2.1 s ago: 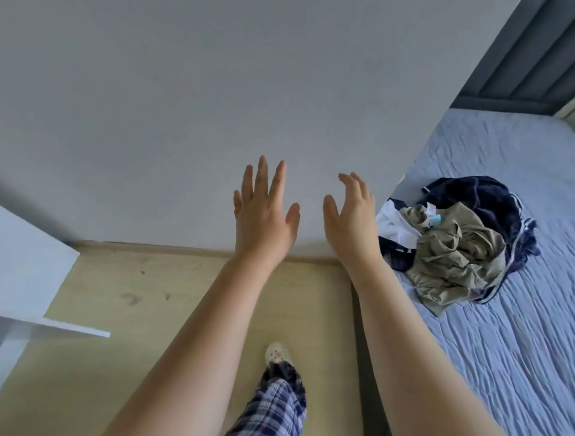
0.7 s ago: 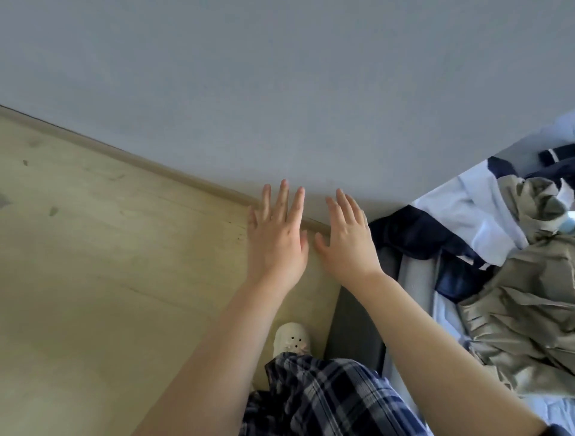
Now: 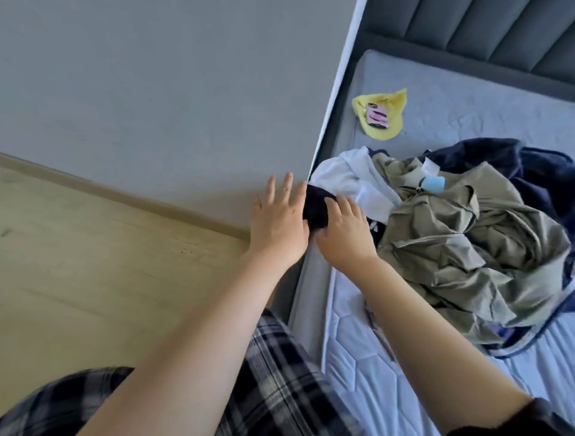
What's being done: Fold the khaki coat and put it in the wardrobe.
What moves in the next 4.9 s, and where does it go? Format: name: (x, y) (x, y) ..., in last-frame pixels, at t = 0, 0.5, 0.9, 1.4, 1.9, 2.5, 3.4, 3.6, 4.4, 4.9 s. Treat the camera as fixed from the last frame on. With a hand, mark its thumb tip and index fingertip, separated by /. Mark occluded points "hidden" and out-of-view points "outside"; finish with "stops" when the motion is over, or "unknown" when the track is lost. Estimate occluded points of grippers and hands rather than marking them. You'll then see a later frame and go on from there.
khaki zip-up coat: (467, 247) (466, 254) (452, 261) (431, 270) (399, 303) (405, 302) (409, 304) (411, 305) (399, 328) (373, 298)
left hand: (305, 213)/(301, 175) (344, 287)/(336, 260) (335, 258)/(343, 267) (330, 253)/(333, 258) (330, 255)/(316, 227) (323, 238)/(322, 222) (345, 291)/(341, 275) (316, 303)/(320, 274) (286, 237)/(292, 241) (253, 241)/(254, 242)
right hand: (324, 226)/(329, 197) (390, 294)/(396, 268) (364, 287)/(361, 263) (385, 314)/(386, 319) (391, 305)/(417, 276) (456, 309)/(474, 294) (389, 309)/(390, 266) (387, 328)/(377, 313) (354, 310)/(356, 313) (429, 241)/(423, 237)

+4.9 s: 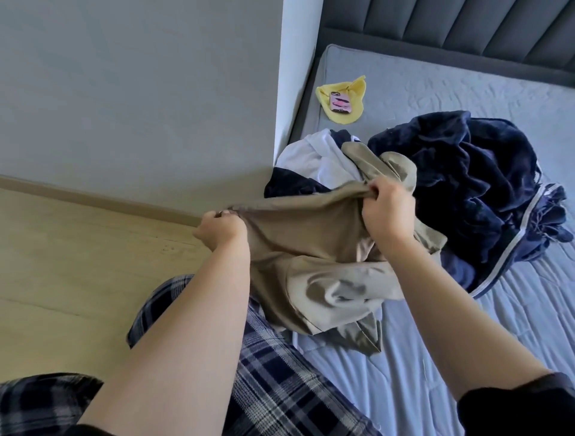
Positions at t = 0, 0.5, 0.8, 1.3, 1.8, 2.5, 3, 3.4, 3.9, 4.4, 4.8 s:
khaki zip-up coat: (332, 256) (337, 272) (343, 269) (348, 270) (344, 268) (335, 278) (337, 287) (340, 280) (354, 272) (356, 283) (360, 291)
left hand: (217, 216)/(220, 218) (284, 226)/(292, 224) (312, 266)/(315, 249) (298, 237)/(286, 234) (305, 299)/(302, 294) (260, 232)/(264, 225) (279, 296)/(276, 303) (262, 255)/(257, 247) (303, 252)/(300, 243) (273, 232)/(276, 237) (301, 205)/(298, 224)
right hand: (375, 196)/(369, 193) (323, 271)/(336, 279) (384, 274)/(385, 274) (402, 267)/(405, 257) (352, 282)/(344, 282) (354, 225)/(351, 221) (338, 242)/(343, 251) (312, 256)/(314, 257) (376, 231)/(378, 216) (346, 253)/(338, 248) (342, 229)/(328, 230)

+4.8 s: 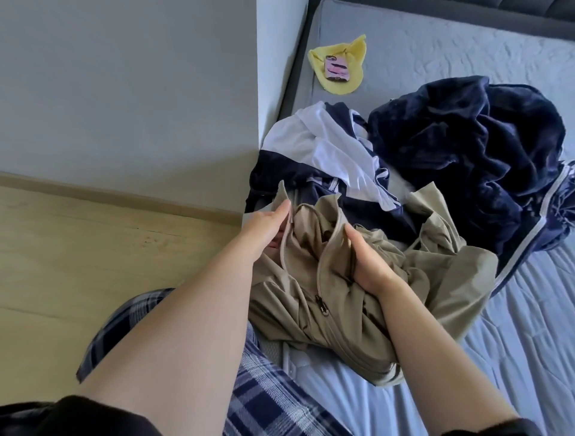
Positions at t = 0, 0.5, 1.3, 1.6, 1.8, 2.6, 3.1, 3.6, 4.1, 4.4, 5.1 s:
khaki zip-up coat: (359, 297) (364, 298) (364, 303) (363, 297) (365, 302) (356, 294) (349, 282) stops
left hand: (290, 199)/(289, 220) (281, 277)/(281, 280) (324, 242)/(301, 251) (275, 243)/(280, 248) (308, 243)/(287, 259) (273, 255)/(267, 259) (257, 210)/(258, 214) (223, 187)/(228, 185) (275, 237)/(284, 220) (269, 253)/(276, 235) (235, 189)/(238, 185)
right hand: (339, 225)/(323, 225) (349, 252)/(334, 263) (341, 256)/(332, 253) unknown

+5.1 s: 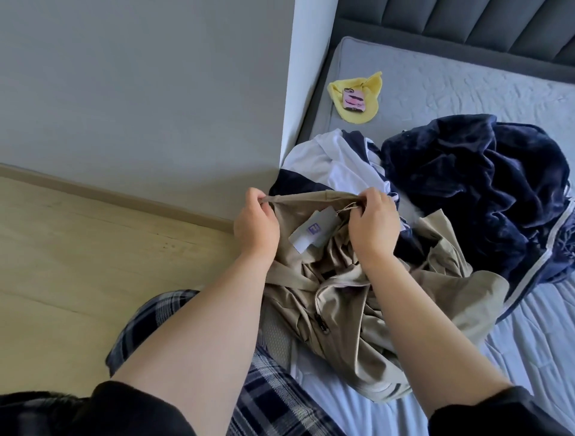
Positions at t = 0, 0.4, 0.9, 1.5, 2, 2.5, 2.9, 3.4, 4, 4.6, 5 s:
khaki zip-up coat: (355, 297) (328, 283) hidden outside outside outside outside outside outside outside outside
left hand: (258, 202)/(261, 199) (231, 154)/(241, 149) unknown
right hand: (363, 208)/(361, 201) (308, 152)/(304, 149) unknown

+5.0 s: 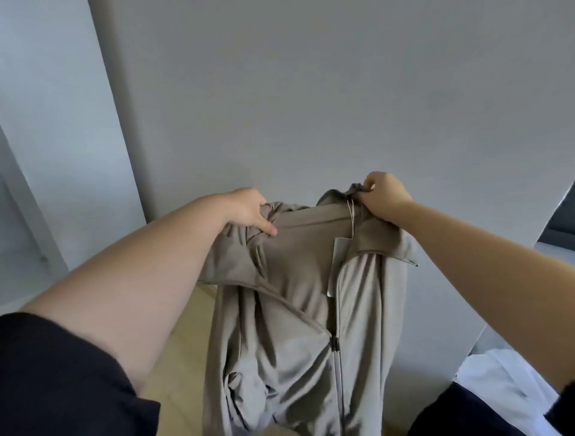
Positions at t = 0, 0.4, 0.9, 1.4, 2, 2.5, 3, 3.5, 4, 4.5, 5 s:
khaki zip-up coat: (304, 319) (295, 320) (497, 367) hidden outside outside outside outside outside outside outside
left hand: (278, 234)/(258, 222) (236, 219)/(232, 220) (335, 123)/(332, 123) unknown
right hand: (357, 194)/(363, 195) (358, 219)/(363, 224) outside unknown

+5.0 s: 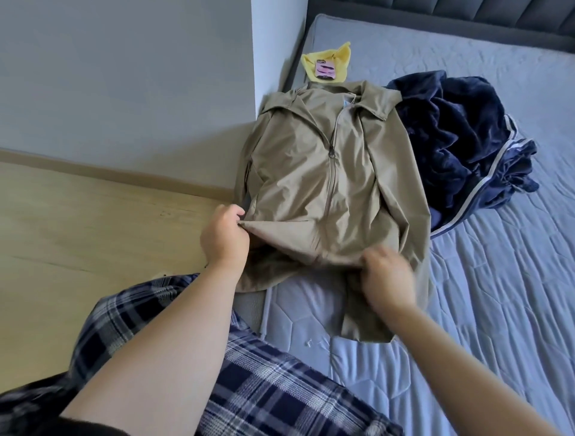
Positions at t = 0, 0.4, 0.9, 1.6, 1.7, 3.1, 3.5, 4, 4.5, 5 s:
khaki zip-up coat: (331, 198) (330, 195) (332, 192) (329, 212) (326, 210) (331, 196) (329, 193) (332, 195) (338, 201) (337, 205)
left hand: (227, 226)/(238, 211) (206, 239)/(206, 248) (220, 234)/(223, 223) (257, 251)/(272, 232) (293, 262)/(306, 249) (298, 233)/(299, 230) (300, 234)/(300, 233) (309, 249)/(311, 245) (337, 265)/(329, 266) (335, 275)/(337, 272)
right hand: (368, 270)/(367, 265) (396, 241)/(402, 253) (424, 260)/(434, 257) (406, 278)/(406, 280) (389, 284)/(413, 267) (318, 263)/(316, 247) (324, 262)/(319, 265) (352, 247)/(352, 237) (355, 284)/(360, 295) (391, 314)/(390, 292)

